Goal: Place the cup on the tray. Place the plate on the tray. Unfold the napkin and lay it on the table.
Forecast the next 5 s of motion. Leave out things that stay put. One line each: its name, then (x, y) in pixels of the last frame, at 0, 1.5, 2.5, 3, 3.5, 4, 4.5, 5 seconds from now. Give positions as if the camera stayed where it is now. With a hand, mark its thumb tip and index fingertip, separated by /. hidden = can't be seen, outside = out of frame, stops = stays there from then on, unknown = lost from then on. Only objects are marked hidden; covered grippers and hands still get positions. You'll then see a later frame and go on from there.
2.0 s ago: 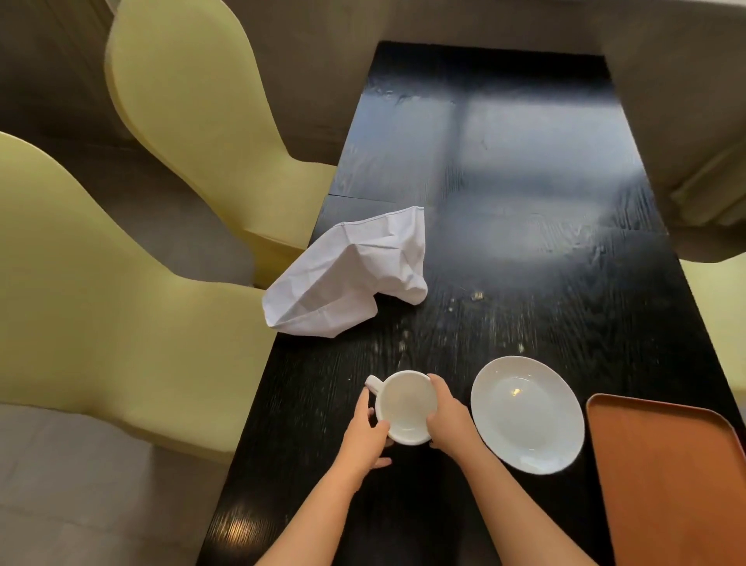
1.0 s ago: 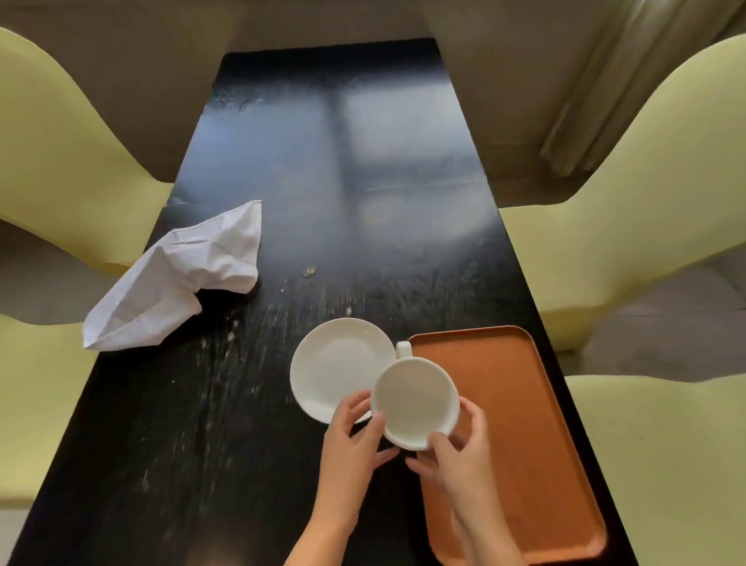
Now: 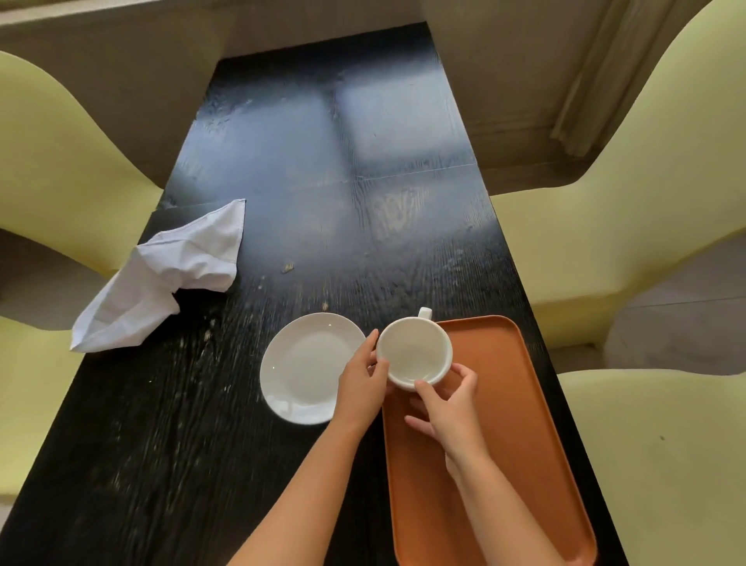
white round plate: (312, 368) (313, 368) (453, 497) (453, 493) (458, 498) (459, 473) stops
left hand: (387, 352)/(378, 325) (275, 412)/(271, 393) (390, 510)/(385, 460) (393, 502)/(384, 459) (396, 508)/(385, 465) (384, 511)/(379, 455) (188, 469)/(197, 435) outside/(11, 357)
right hand: (414, 377)/(444, 362) (348, 324)/(331, 320) (526, 517)/(515, 467) (510, 504)/(511, 462) (516, 507)/(516, 466) (484, 504)/(483, 469) (244, 441)/(251, 408) (62, 372)/(71, 323)

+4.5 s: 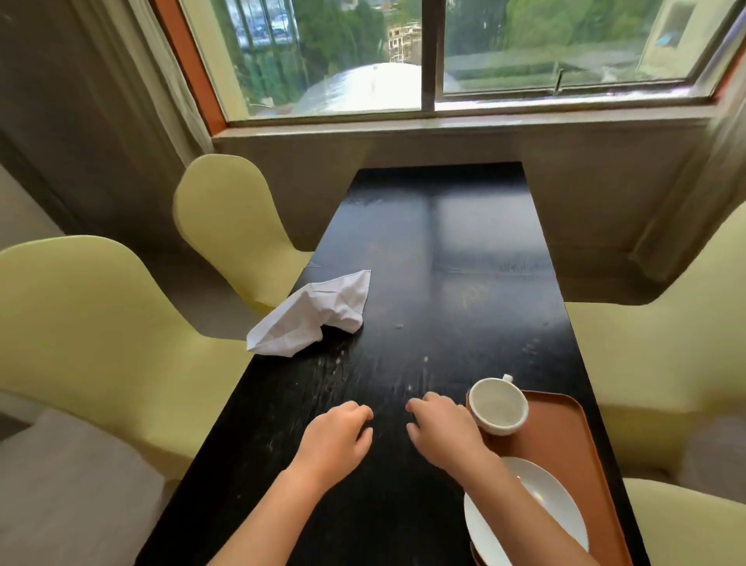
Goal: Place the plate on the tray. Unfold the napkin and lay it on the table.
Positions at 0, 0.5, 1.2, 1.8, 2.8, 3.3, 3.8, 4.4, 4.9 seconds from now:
white cloth napkin: (311, 313) (311, 313) (311, 313) (308, 315) (336, 293) (336, 234) (329, 365) (335, 432) (327, 458)
left hand: (376, 421)/(377, 406) (254, 358)/(260, 342) (263, 353)/(268, 349) (273, 341)/(273, 339) (269, 230)/(273, 235) (245, 194)/(247, 203) (234, 420)/(238, 422) (219, 520)/(227, 523) outside
right hand: (405, 415)/(404, 400) (290, 356)/(296, 330) (290, 341)/(289, 328) (308, 344)/(302, 339) (361, 239)/(364, 242) (368, 198)/(368, 205) (375, 457)/(363, 453) outside outside

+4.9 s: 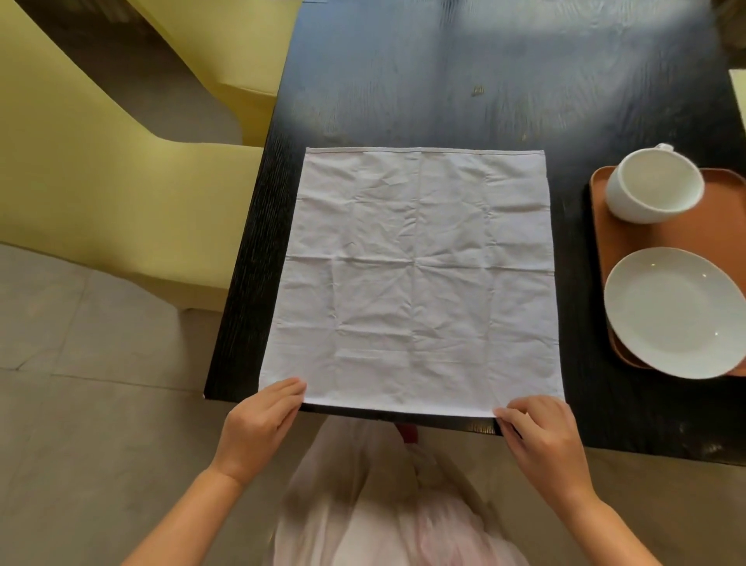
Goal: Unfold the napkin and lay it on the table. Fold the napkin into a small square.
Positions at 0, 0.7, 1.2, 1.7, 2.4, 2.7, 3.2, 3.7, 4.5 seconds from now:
left hand: (297, 396)/(303, 393) (386, 360)/(380, 318) (343, 307)/(321, 272) (366, 283)/(361, 247) (412, 229)/(415, 200) (395, 193)/(394, 161) (335, 182)/(324, 151) (384, 374)/(388, 318) (329, 386)/(350, 381)
right hand: (504, 412)/(504, 416) (457, 367)/(474, 323) (475, 334)/(507, 300) (475, 284)/(489, 250) (418, 235)/(423, 211) (442, 196)/(446, 163) (507, 191)/(529, 163) (446, 371)/(446, 327) (479, 392)/(462, 386)

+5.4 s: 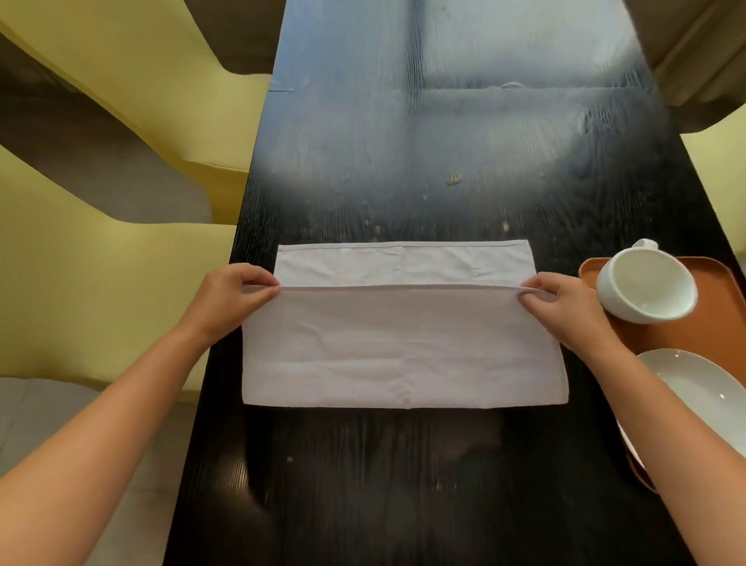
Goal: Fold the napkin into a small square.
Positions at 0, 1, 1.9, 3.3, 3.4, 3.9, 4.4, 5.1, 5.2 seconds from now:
white cloth napkin: (404, 329) (404, 306) (401, 306) (401, 306) (401, 306) (401, 306) (395, 309) (373, 298) (353, 297)
left hand: (277, 291)/(280, 287) (295, 244)/(296, 243) (339, 272)/(332, 238) (303, 349)/(292, 311) (300, 350)/(284, 311) (461, 348)/(459, 304) (461, 349)/(460, 306) (373, 250)/(376, 248) (344, 252)/(347, 249)
right hand: (517, 293)/(514, 295) (517, 243)/(515, 246) (458, 271)/(474, 236) (500, 346)/(532, 310) (505, 343)/(543, 312) (532, 356)/(565, 337) (542, 335)/(532, 340) (368, 333)/(369, 319) (339, 336)/(339, 320)

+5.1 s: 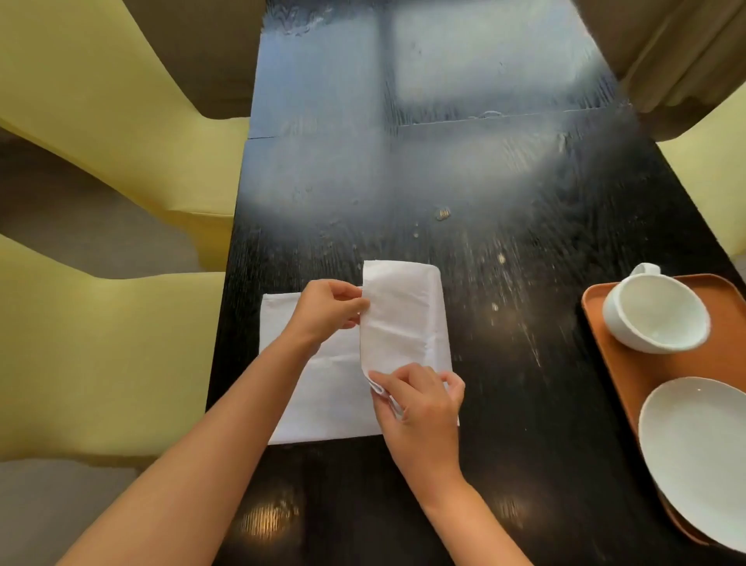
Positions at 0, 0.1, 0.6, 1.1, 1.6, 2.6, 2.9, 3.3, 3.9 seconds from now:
white cloth napkin: (373, 350) (352, 350) (334, 359) stops
left hand: (368, 301)/(372, 298) (338, 305)/(341, 302) (265, 338)/(271, 334) (261, 338)/(260, 329) (318, 315)/(322, 289) (330, 386)/(328, 348) (300, 407)/(295, 365) (294, 445)/(290, 410) (273, 437)/(286, 421)
right hand: (371, 394)/(372, 380) (341, 400)/(339, 384) (271, 433)/(262, 415) (272, 421)/(276, 408) (330, 306)/(333, 275) (335, 391)/(343, 352) (381, 385)/(394, 342) (390, 431)/(396, 384) (411, 414)/(403, 412)

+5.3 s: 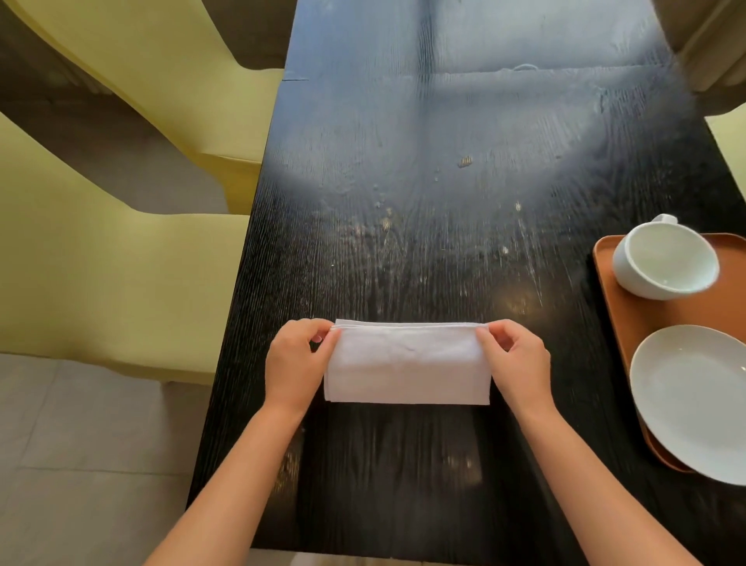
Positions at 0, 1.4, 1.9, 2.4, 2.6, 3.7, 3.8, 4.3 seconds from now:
white cloth napkin: (408, 363) (408, 359) (408, 359) (400, 357) (400, 358) (344, 361) stops
left hand: (334, 329)/(334, 329) (360, 365)/(353, 324) (352, 369)/(322, 322) (455, 406)/(429, 354) (459, 403)/(426, 349) (270, 387)/(273, 360) (289, 363)/(284, 325) (352, 362)/(355, 326)
right hand: (479, 328)/(474, 336) (452, 362)/(461, 320) (485, 364)/(514, 332) (478, 355)/(477, 340) (457, 358)/(453, 344) (353, 367)/(362, 323) (355, 369)/(365, 324) (362, 365)/(374, 326)

